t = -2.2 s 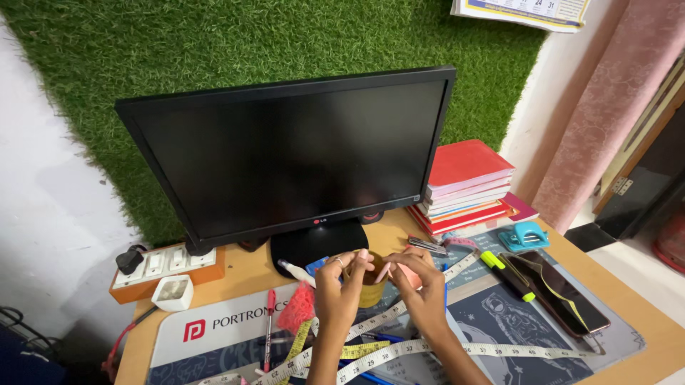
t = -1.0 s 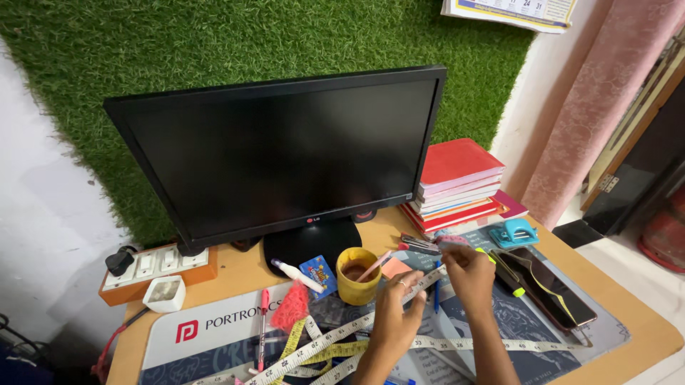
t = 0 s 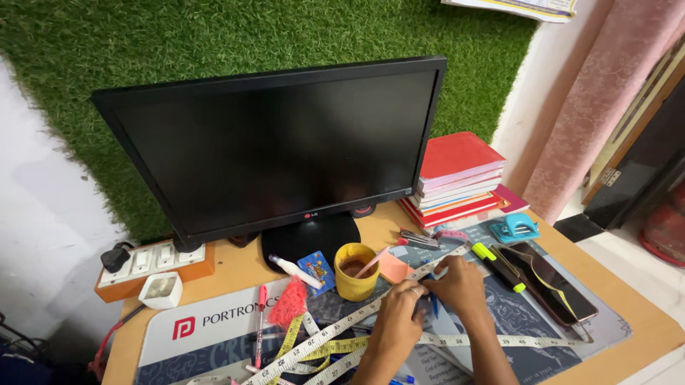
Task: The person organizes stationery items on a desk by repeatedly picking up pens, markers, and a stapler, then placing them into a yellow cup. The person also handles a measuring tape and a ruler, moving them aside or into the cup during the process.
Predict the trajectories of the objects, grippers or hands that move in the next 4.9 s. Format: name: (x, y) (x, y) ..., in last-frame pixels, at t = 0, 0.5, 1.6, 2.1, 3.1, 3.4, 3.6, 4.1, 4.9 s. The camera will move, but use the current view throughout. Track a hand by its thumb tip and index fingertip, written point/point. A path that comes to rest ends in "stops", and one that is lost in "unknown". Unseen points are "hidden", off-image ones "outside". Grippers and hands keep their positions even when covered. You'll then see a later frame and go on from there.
slim blue pen: (433, 301) (427, 297) (416, 275) (390, 257) (370, 249) (371, 250) (373, 253) (376, 262) (376, 268)
white measuring tape with pink ends: (361, 315) (379, 304) stops
left hand: (422, 310)/(424, 291) (418, 307)/(423, 287) (413, 279)/(410, 267) (390, 261)/(382, 246) (368, 252)/(367, 242) (370, 254)/(367, 245) (370, 253)/(371, 246) (370, 256)/(372, 248) (381, 261)/(383, 250)
right hand: (426, 282)/(441, 273) (425, 278)/(425, 276) (414, 266)/(422, 284) (395, 274)/(388, 264) (376, 273)/(374, 255) (377, 272)/(376, 253) (378, 269)/(378, 252) (385, 260)/(389, 244) (389, 265)/(388, 246)

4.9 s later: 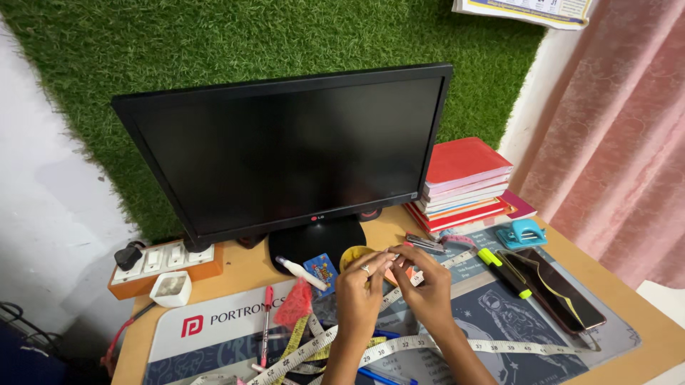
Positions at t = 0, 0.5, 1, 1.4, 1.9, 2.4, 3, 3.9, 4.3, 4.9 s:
slim blue pen: (381, 267) (381, 271) (379, 276) (377, 280) (373, 284) (373, 284) (373, 284) (373, 284) (373, 284) hidden
dark pen with blue cap: (385, 334) (385, 334) (385, 334) (385, 334) (376, 335) (368, 336) (372, 330) (370, 313) (373, 307) (370, 265)
left hand: (386, 262)/(388, 251) (378, 256)/(380, 246) (376, 270)/(380, 258) (355, 295)/(356, 284) (345, 328)/(349, 315) (359, 340)/(362, 328) (350, 342)/(360, 320) (352, 325)/(354, 309) (359, 324)/(361, 307) (365, 315)/(352, 282)
right hand: (394, 266)/(393, 248) (395, 264)/(397, 251) (390, 273)/(390, 262) (372, 289)/(365, 279) (357, 331)/(348, 324) (374, 338)/(371, 326) (375, 337)/(374, 319) (379, 315)/(390, 294) (375, 315)/(383, 297) (369, 273)/(387, 244)

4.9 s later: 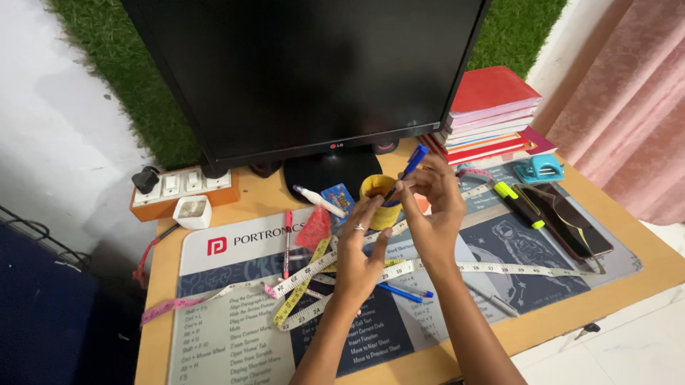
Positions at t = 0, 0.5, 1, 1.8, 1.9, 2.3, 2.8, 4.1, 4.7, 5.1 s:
dark pen with blue cap: (405, 174) (393, 178) (391, 179) (394, 190) (392, 191) (383, 189) stops
pen with pink cap: (287, 243) (287, 243) (287, 243) (287, 243) (287, 243) (287, 243) (287, 243) (286, 222) (310, 210) (330, 201)
left hand: (390, 229)/(379, 197) (395, 239)/(382, 194) (394, 236)/(378, 196) (390, 233)/(378, 195) (389, 233)/(379, 195) (367, 226)/(363, 200) (327, 209)/(329, 192) (290, 229)/(285, 229) (311, 203)/(309, 194) (329, 201)/(328, 187)
right hand: (399, 186)/(421, 156) (389, 195)/(401, 161) (390, 197)/(396, 165) (418, 196)/(410, 177) (415, 199)/(407, 179) (393, 205)/(385, 192) (342, 214)/(331, 207) (321, 222)/(310, 213) (322, 207)/(317, 194) (330, 199)/(332, 177)

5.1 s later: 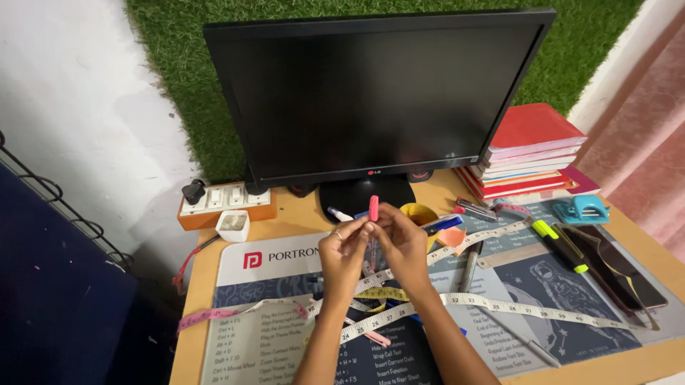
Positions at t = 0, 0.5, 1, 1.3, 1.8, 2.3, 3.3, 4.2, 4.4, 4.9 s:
pen with pink cap: (374, 230) (438, 203) (432, 210) (449, 225) stops
left hand: (369, 228)/(369, 215) (385, 236)/(386, 225) (387, 238)/(388, 226) (387, 238)/(387, 228) (385, 237)/(386, 228) (384, 237)/(384, 227) (410, 251)/(413, 243) (474, 264)/(477, 257) (481, 266)/(486, 260) (480, 270)/(480, 264)
right hand: (370, 226)/(373, 205) (442, 198)/(468, 172) (427, 206)/(432, 195) (435, 201)/(438, 196) (432, 207)/(436, 204) (436, 202)/(440, 202) (419, 243)/(423, 233) (487, 247)/(495, 247) (493, 248)/(500, 245) (487, 253)/(497, 248)

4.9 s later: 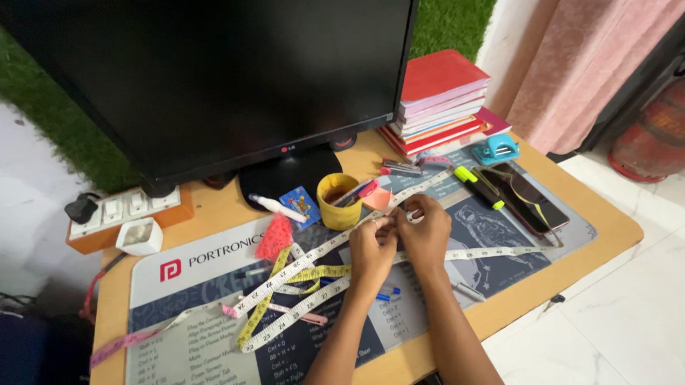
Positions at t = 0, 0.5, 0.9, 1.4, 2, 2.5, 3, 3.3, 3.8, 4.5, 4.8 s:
grey marker with black cap: hidden (404, 204) (409, 197) (407, 197) (407, 197) (368, 171) (321, 166) (319, 168) (309, 173) (323, 159) (318, 165)
white measuring tape with pink ends: (337, 242) (337, 242) (336, 237) (329, 242) (284, 264) stops
left hand: (395, 229)/(396, 223) (401, 235)/(397, 225) (401, 230)/(397, 228) (400, 224)/(397, 214) (399, 218)/(390, 203) (364, 200)/(352, 181) (330, 196)/(312, 172) (325, 198)/(309, 175) (316, 199)/(304, 179) (313, 204)/(313, 181) (315, 201)/(309, 181)
right hand: (400, 211)/(409, 203) (396, 210)/(412, 204) (401, 204)/(413, 196) (409, 194)/(417, 184) (414, 191)/(425, 175) (371, 165)/(381, 143) (320, 176)/(330, 157) (317, 182)/(332, 153) (319, 188)/(319, 175) (322, 186)/(318, 160) (322, 193)/(317, 178)

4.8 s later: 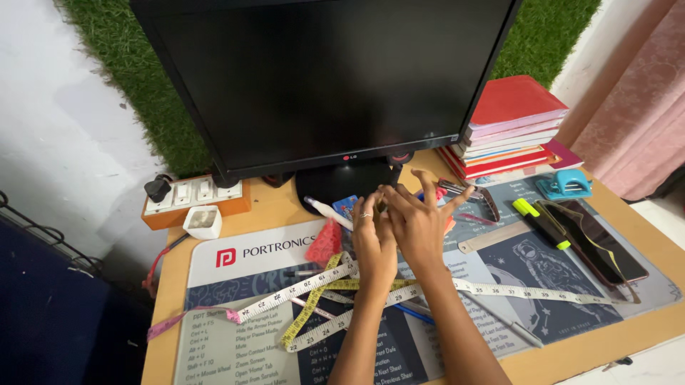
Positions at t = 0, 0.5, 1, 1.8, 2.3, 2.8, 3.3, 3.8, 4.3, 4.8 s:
grey marker with black cap: (393, 179) (388, 182) (385, 188) (379, 194) (379, 194) (379, 194) (379, 194) (379, 194) hidden hidden
white correction pen with purple cap: (330, 213) (330, 213) (330, 213) (330, 213) (330, 213) (330, 212) (340, 215) (338, 196) (362, 178) (386, 178)
left hand: (384, 213)/(379, 193) (384, 215)/(378, 191) (383, 213)/(380, 191) (335, 212)/(335, 200) (330, 228)/(328, 215) (324, 228)/(319, 218) (333, 223)/(329, 221) (333, 203)/(333, 198) (361, 203)/(359, 189) (379, 209)/(381, 192)
right hand: (389, 206)/(386, 191) (389, 209)/(386, 195) (390, 212)/(390, 192) (372, 217)/(365, 206) (345, 235)/(339, 219) (346, 243)/(337, 233) (344, 238)/(347, 230) (346, 229)/(349, 217) (369, 212)/(373, 202) (389, 202)/(397, 192)

